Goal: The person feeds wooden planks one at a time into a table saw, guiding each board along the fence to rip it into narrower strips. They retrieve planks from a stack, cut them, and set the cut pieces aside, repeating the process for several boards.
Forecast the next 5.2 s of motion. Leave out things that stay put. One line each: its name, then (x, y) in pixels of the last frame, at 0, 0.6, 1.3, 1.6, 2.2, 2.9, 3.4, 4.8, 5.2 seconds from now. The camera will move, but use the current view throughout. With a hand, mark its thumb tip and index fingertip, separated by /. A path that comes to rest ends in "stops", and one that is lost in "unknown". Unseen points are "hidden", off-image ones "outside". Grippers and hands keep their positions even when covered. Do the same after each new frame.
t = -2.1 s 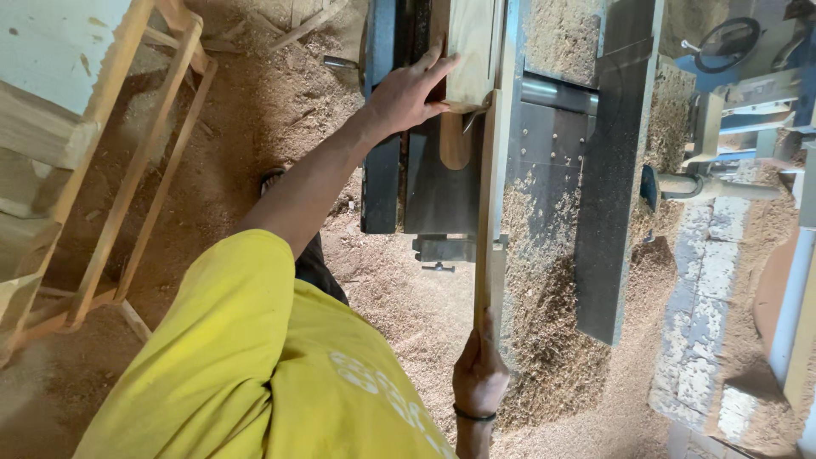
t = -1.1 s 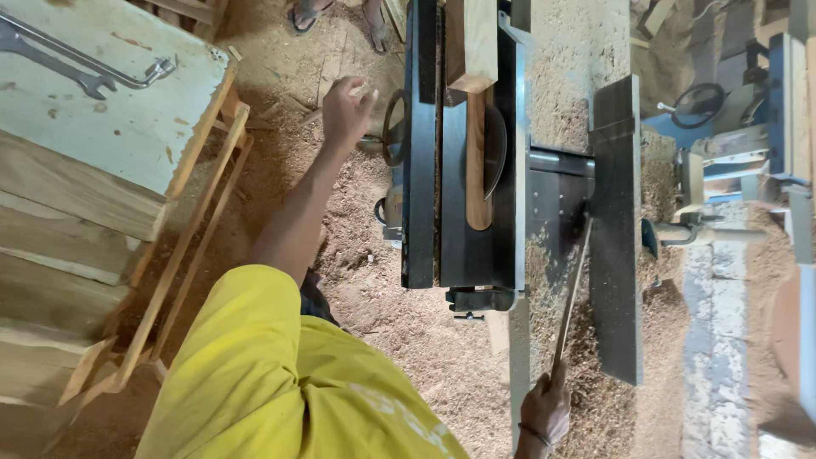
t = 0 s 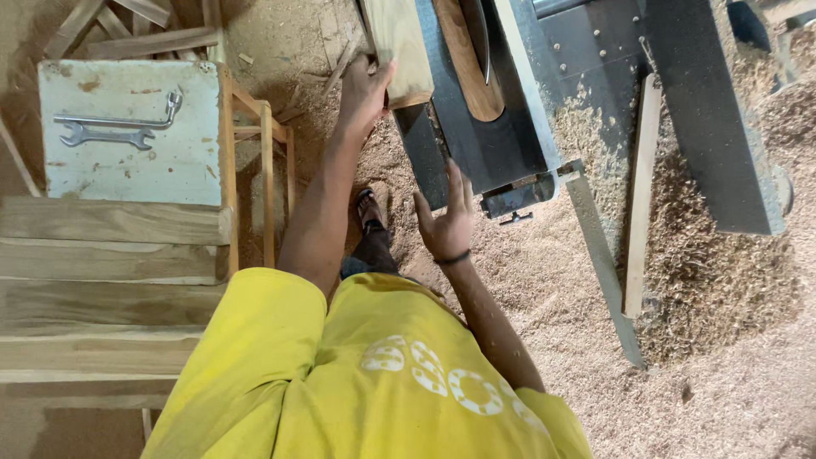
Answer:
thick wooden plank: (395, 38) (444, 136) (570, 272) (569, 256) (565, 197) (530, 139) (507, 102) (443, 9) outside
left hand: (397, 51)/(376, 58) (436, 217)/(430, 211) (510, 186)/(483, 156) (501, 171)/(476, 142) (495, 155)/(469, 128) (491, 128)/(462, 99) (486, 104)/(457, 75) (466, 18)/outside outside
right hand: (418, 193)/(453, 162) (457, 271)/(497, 240) (555, 353)/(601, 330) (550, 350)/(587, 320) (542, 311)/(548, 300) (540, 280)/(541, 273) (537, 257)/(537, 250) (518, 178)/(515, 176) (510, 153)/(507, 153)

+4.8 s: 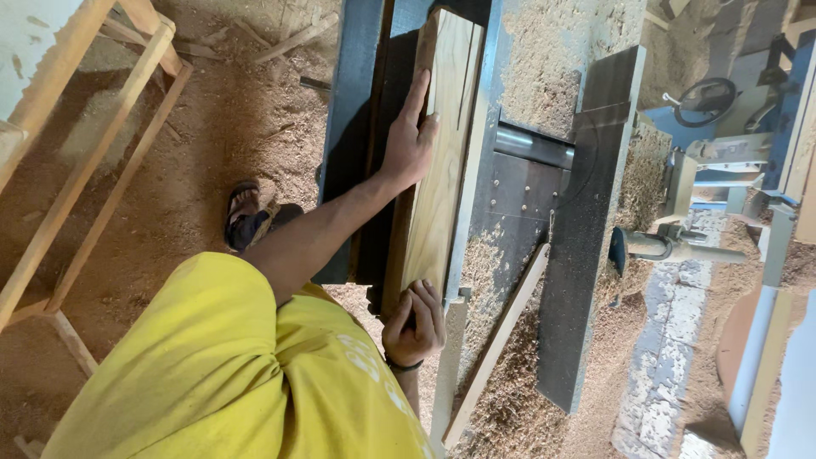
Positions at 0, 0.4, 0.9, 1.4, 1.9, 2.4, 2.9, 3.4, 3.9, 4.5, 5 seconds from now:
thick wooden plank: (436, 159) (439, 135) (450, 127) (450, 124) (457, 137) (460, 160) (458, 177) (447, 162) (453, 119) (445, 113) (437, 65)
thin wooden push stick: (497, 344) (497, 344) (497, 344) (497, 344) (497, 344) (500, 330) (482, 327) (427, 315) (434, 305) (442, 281) (456, 251)
left hand: (436, 116)/(422, 71) (443, 83)/(429, 36) (443, 73)/(438, 31) (403, 259)/(419, 205) (401, 234)/(416, 194) (412, 232)/(412, 165) (414, 218)/(415, 150) (418, 214)/(415, 143) (420, 184)/(424, 119) (434, 165)/(436, 92) (449, 129)/(450, 50)
right hand: (412, 294)/(410, 290) (416, 268)/(414, 265) (422, 239)/(418, 239) (424, 219)/(421, 217) (427, 200)/(423, 199) (440, 410)/(486, 388) (435, 444)/(449, 425) (406, 427)/(423, 407) (414, 414)/(427, 391) (418, 393)/(438, 370) (438, 360)/(452, 337)

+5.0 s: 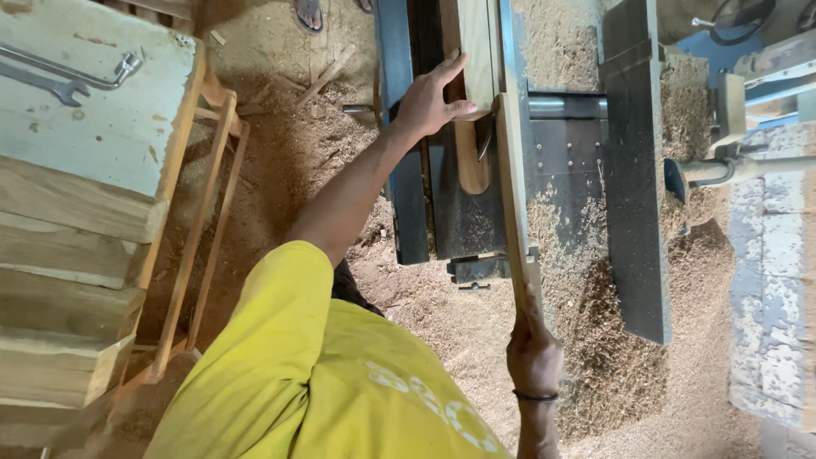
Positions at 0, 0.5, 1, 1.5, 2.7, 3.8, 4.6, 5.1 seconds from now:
thick wooden plank: (473, 54) (440, 84) (440, 84) (440, 84) (443, 173) (444, 185) stops
thin wooden push stick: (515, 214) (585, 238) (574, 289) (568, 304) stops
left hand: (484, 109)/(470, 42) (320, 47)/(285, 30) (283, 285)/(259, 290) (359, 197)/(351, 184) (435, 305)/(440, 280) (391, 240)/(388, 203) (328, 317)/(310, 347) (381, 239)/(375, 259)
right hand: (522, 313)/(530, 289) (573, 325)/(593, 306) (537, 353)/(552, 350) (425, 274)/(430, 270) (431, 283)/(473, 262) (472, 276)/(502, 258) (513, 400)/(497, 421) (493, 283)/(486, 286)

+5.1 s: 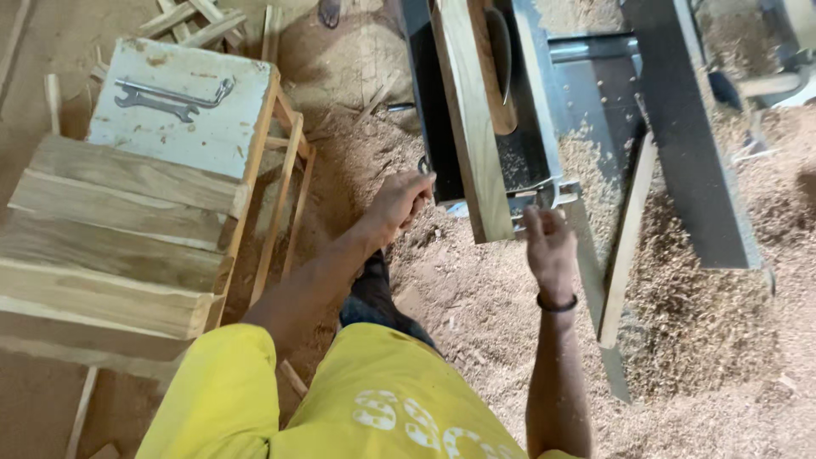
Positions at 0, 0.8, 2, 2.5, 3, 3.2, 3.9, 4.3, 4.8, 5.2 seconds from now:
thick wooden plank: (469, 115) (490, 206) (530, 212) (530, 184) (526, 168) (524, 159) (517, 133) (513, 114) (508, 91) (504, 74)
left hand: (420, 181)/(417, 201) (460, 199)/(448, 176) (524, 197)/(505, 158) (521, 187)/(502, 148) (519, 169)/(499, 131) (518, 161)/(498, 124) (515, 133)/(496, 96) (513, 118)/(493, 82) (510, 96)/(490, 62) (506, 77)/(487, 41)
right hand: (534, 213)/(530, 224) (528, 326)/(516, 314) (565, 335)/(562, 334) (538, 302)/(540, 297) (538, 283)/(541, 281) (535, 276)/(539, 274) (534, 245)/(536, 243) (531, 226)/(532, 223) (525, 202)/(527, 199) (521, 179)/(523, 177)

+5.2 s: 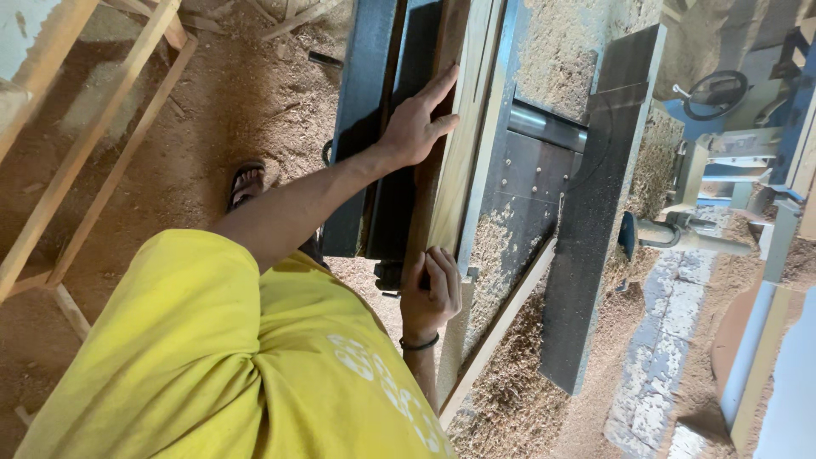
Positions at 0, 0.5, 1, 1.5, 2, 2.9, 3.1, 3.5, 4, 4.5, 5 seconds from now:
thick wooden plank: (455, 125) (456, 107) (458, 92) (455, 94) (455, 119) (450, 129) (449, 127) (451, 113) (454, 92) (458, 82) (460, 71)
thin wooden push stick: (498, 331) (498, 331) (498, 331) (498, 331) (498, 331) (422, 313) (424, 302) (428, 294) (436, 276) (441, 265) (456, 244)
left hand: (456, 119)/(453, 63) (470, 85)/(463, 32) (412, 270)/(428, 190) (422, 242)/(436, 174) (422, 222)/(435, 152) (426, 206)/(439, 136) (426, 205)/(439, 132) (432, 190)/(439, 119) (441, 168)/(450, 95) (454, 150)/(464, 72) (465, 129)/(474, 44)
right hand: (424, 253)/(427, 254) (431, 227)/(433, 228) (434, 204)/(437, 205) (442, 189)/(438, 192) (459, 261)/(461, 249) (395, 433)/(417, 410) (398, 425)/(421, 402) (400, 414)/(423, 389) (406, 398)/(429, 373) (411, 381)/(435, 357) (424, 359)/(451, 334)

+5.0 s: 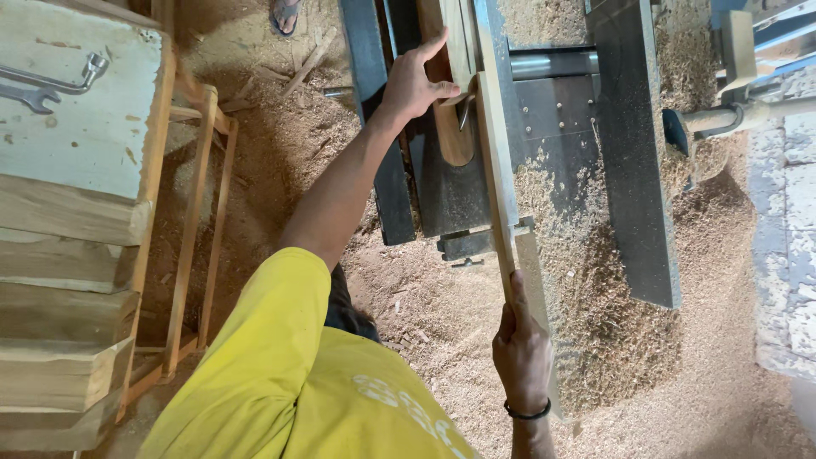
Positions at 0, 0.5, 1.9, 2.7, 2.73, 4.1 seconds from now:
thick wooden plank: (449, 45) outside (423, 57) (429, 230) (429, 240) (489, 234)
thin wooden push stick: (500, 198) (508, 150) (573, 264) stops
left hand: (471, 92)/(452, 17) outside (316, 195)/(297, 199) (424, 286)/(424, 267) (432, 277)/(432, 263) (498, 240)/(476, 192)
right hand: (506, 307)/(522, 276) (533, 252)/(536, 220) (424, 141)/(457, 134) (448, 367)/(463, 362) (451, 376)/(466, 371) (497, 341)/(513, 321)

